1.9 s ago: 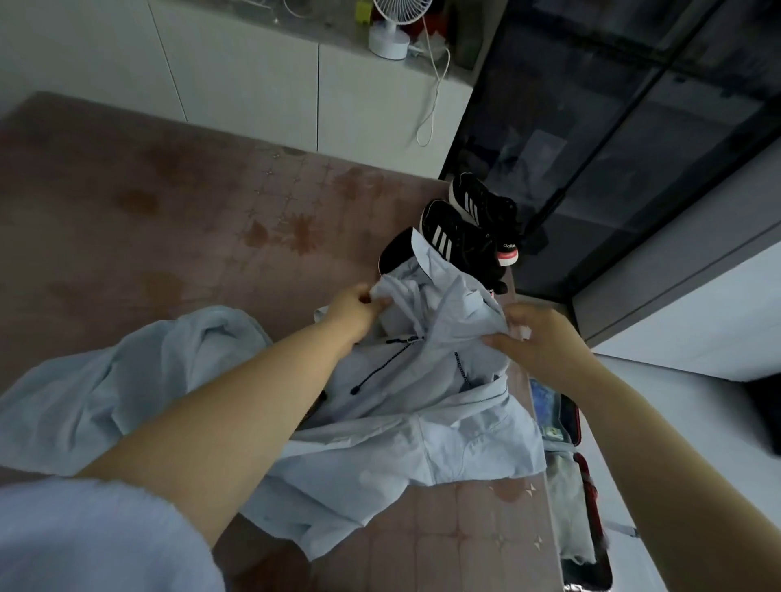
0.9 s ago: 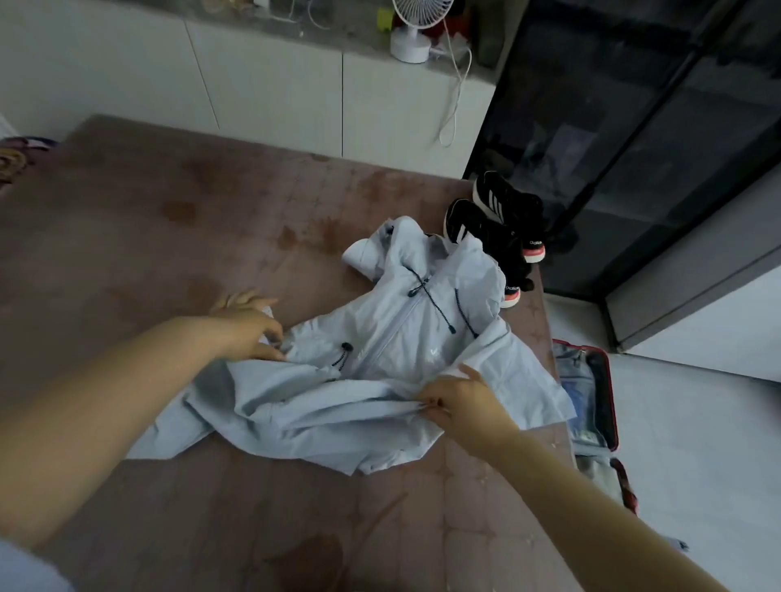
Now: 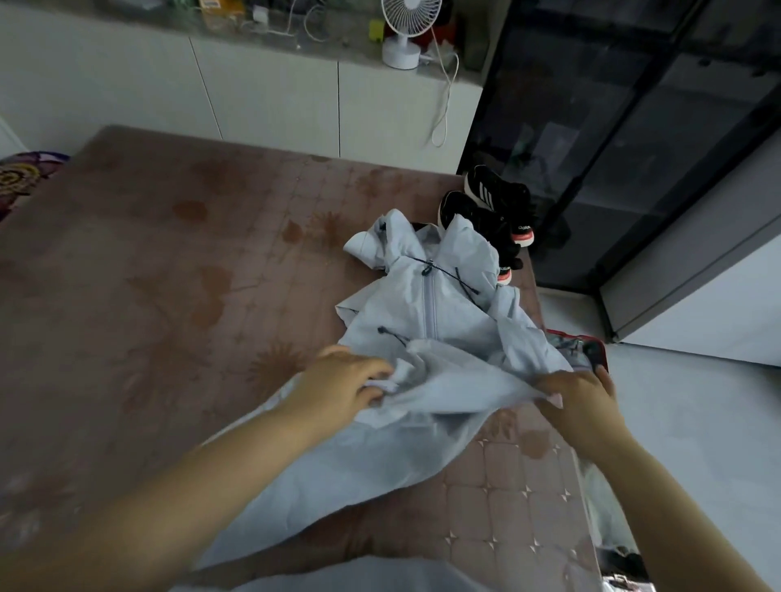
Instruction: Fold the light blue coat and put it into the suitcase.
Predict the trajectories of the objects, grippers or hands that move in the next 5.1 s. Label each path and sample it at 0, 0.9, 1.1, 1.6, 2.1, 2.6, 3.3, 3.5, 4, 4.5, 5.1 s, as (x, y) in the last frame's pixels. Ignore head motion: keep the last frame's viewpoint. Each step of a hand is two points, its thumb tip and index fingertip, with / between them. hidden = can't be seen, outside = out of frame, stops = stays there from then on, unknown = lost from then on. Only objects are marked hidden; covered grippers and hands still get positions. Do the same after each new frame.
light blue hooded coat: (409, 372) (408, 385) (444, 430) (466, 399) (483, 393) (458, 353) (459, 371) (472, 378) (464, 383) (385, 341) (376, 344)
left hand: (388, 380)/(396, 365) (368, 355)/(366, 341) (455, 395)/(469, 385) (390, 341)/(393, 322) (469, 296)/(466, 304) (460, 166)/(458, 133) (437, 310)/(434, 304) (449, 319)/(438, 306) (451, 349)/(443, 348) (274, 144)/(274, 151) (247, 269)/(247, 245)
right hand: (539, 400)/(522, 392) (397, 456)/(401, 388) (441, 336)/(462, 318) (559, 398)/(570, 385) (554, 397)/(564, 380) (532, 311)/(543, 304) (490, 410)/(474, 385) (535, 413)/(529, 378) (475, 364)/(481, 364) (368, 301)/(377, 280) (408, 343)/(394, 316)

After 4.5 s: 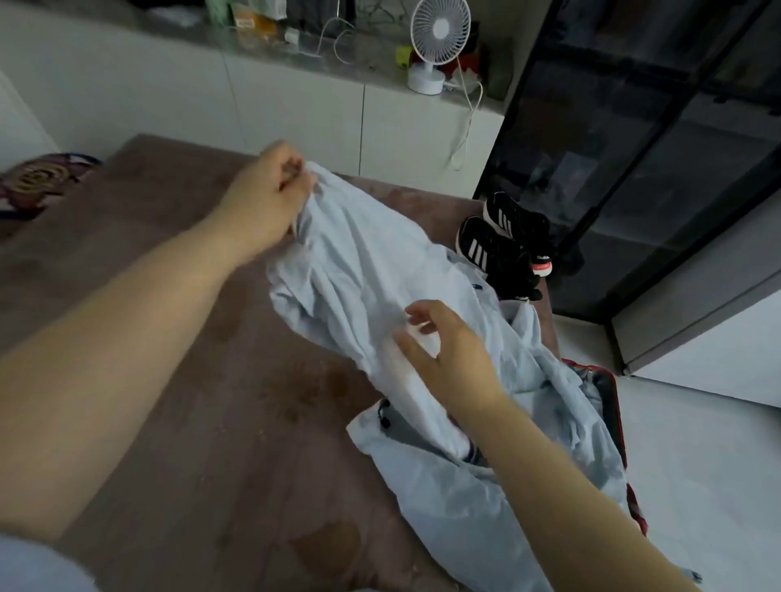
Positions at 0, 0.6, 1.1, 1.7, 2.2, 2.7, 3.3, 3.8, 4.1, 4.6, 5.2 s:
light blue hooded coat: (409, 372) (395, 371) (423, 386) (412, 383) (422, 408) (375, 419) (393, 415) (364, 410) (377, 393) (377, 386) (347, 378)
left hand: (313, 172)/(313, 178) (273, 288)/(274, 263) (168, 382)/(192, 343) (146, 331)/(128, 289) (405, 384)/(413, 327) (287, 359)/(286, 333) (432, 303)/(451, 296) (351, 344)/(370, 335) (367, 258)/(367, 247) (395, 245)/(403, 238) (376, 438)/(422, 424)
right hand: (394, 331)/(403, 309) (427, 373)/(415, 344) (363, 423)/(353, 373) (392, 458)/(387, 426) (390, 495)/(368, 442) (512, 406)/(532, 378) (485, 479)/(493, 438) (461, 318)/(465, 315) (586, 321)/(579, 320) (544, 431)/(560, 449) (423, 313)/(440, 322)

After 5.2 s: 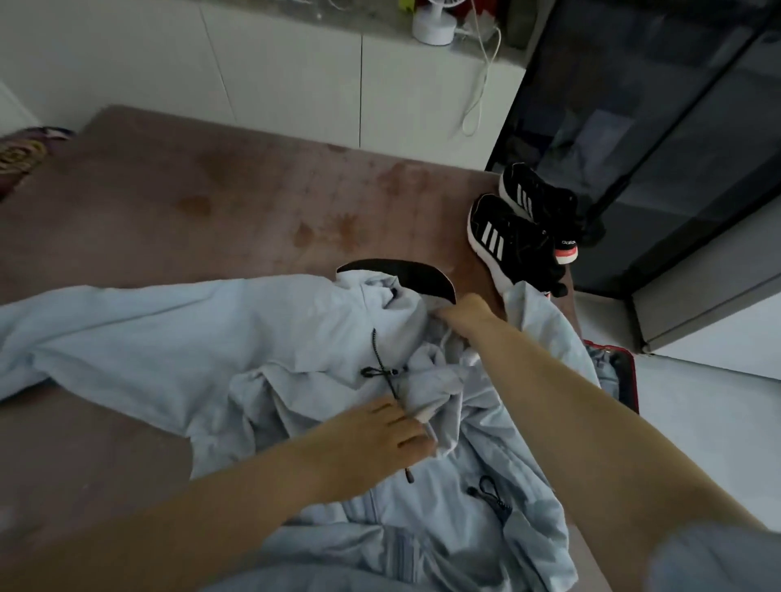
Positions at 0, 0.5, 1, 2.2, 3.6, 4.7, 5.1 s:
light blue hooded coat: (342, 391) (375, 402) (361, 438) (385, 367) (379, 402) (389, 422) (384, 403)
left hand: (374, 465)/(426, 450) (366, 275)/(321, 231) (352, 266)/(338, 212) (289, 177)/(286, 169) (291, 558)/(313, 537) (379, 255)/(350, 229) (344, 397)/(303, 337)
right hand: (428, 311)/(448, 319) (530, 86)/(509, 22) (454, 516)/(442, 504) (562, 233)/(558, 232) (546, 559)/(556, 545) (413, 404)/(388, 399) (462, 399)/(439, 378)

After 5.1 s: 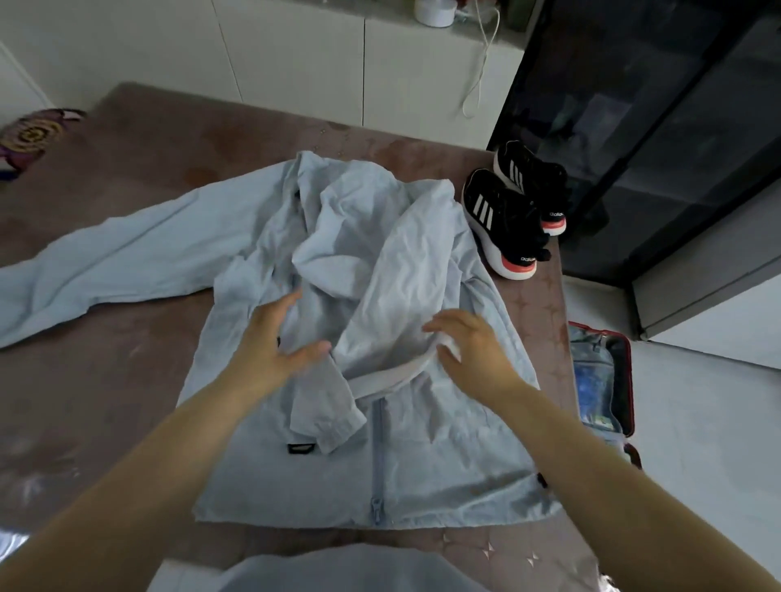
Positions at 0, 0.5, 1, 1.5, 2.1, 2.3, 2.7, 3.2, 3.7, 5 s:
light blue hooded coat: (372, 348) (366, 342) (358, 321) (363, 330) (349, 326) (338, 328) (313, 361) (351, 322) (360, 321) (370, 324)
left hand: (335, 336)/(300, 288) (325, 410)/(327, 400) (199, 237)/(217, 221) (239, 261)/(234, 251) (105, 307)/(84, 300) (102, 288)/(101, 277) (301, 273)/(308, 234) (279, 316)/(284, 298) (293, 221)/(297, 179) unknown
right hand: (445, 349)/(425, 329) (421, 244)/(374, 215) (517, 172)/(517, 188) (420, 310)/(413, 272) (364, 326)/(368, 289) (353, 329)/(359, 288) (278, 319)/(289, 243) (320, 366)/(327, 341) (460, 253)/(454, 261) (463, 221)/(474, 205)

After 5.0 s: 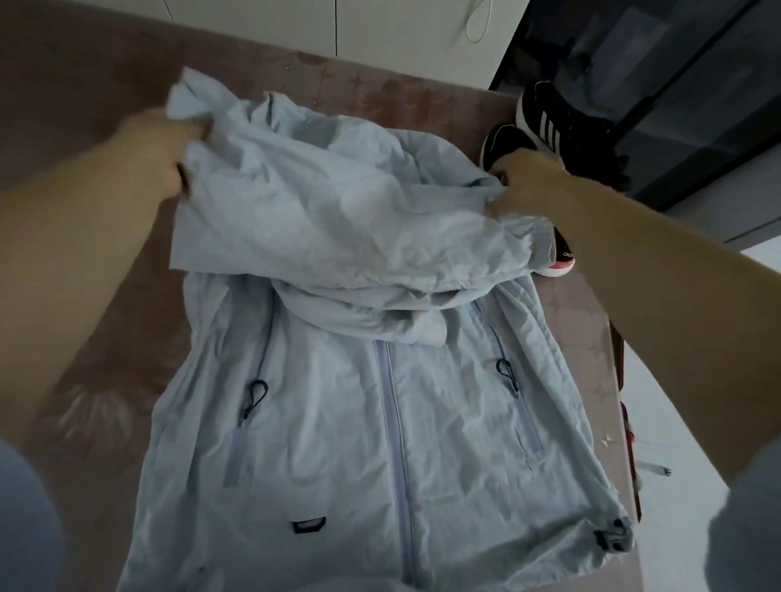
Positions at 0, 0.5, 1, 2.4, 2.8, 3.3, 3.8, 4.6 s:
light blue hooded coat: (372, 336) (357, 335) (385, 438) (373, 425) (275, 578) (207, 475) (232, 467) (256, 435)
right hand: (488, 203)/(500, 180) (603, 303)/(592, 303) (568, 486)/(561, 439) (577, 475)/(591, 467) (307, 542)/(276, 443) (239, 526)/(239, 437) (261, 415)/(274, 329) (385, 521)/(295, 516)

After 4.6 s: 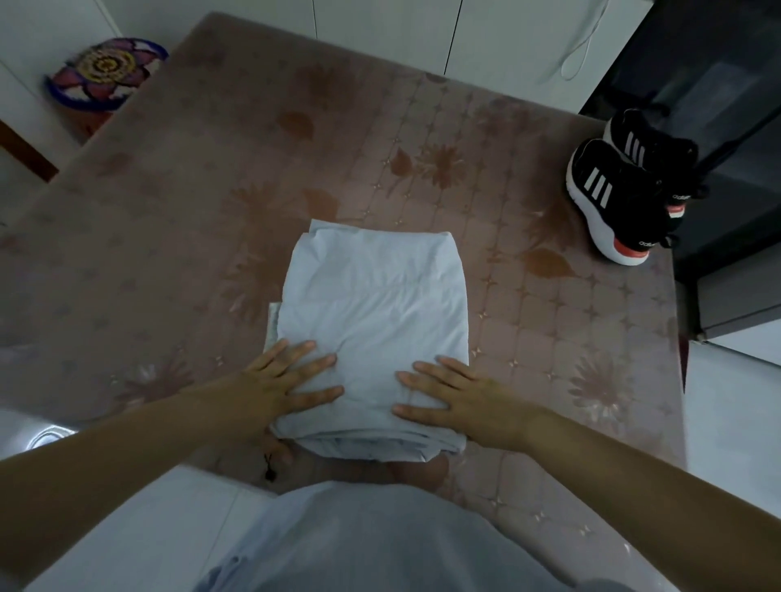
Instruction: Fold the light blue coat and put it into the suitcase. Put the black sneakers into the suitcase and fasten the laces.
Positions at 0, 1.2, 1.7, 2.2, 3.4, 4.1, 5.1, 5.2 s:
light blue hooded coat: (372, 336) (407, 286) (411, 295) (661, 387) (625, 477) (641, 449) stops
black sneaker with white stripes: (653, 154) (653, 154) (653, 154) (653, 154) hidden hidden (646, 164) (636, 161)
left hand: (291, 458)/(332, 383) (391, 237)/(379, 209) (376, 254)/(333, 256) (634, 341)/(616, 342) (636, 453)/(640, 437) (655, 464)/(656, 436) (682, 236)/(622, 184) (674, 231)/(619, 184)
right hand: (460, 429)/(397, 399) (492, 265)/(490, 285) (464, 286)/(502, 310) (733, 423)/(724, 425) (610, 505)/(606, 503) (677, 484)/(667, 463) (693, 201)/(719, 170) (672, 192)/(714, 153)

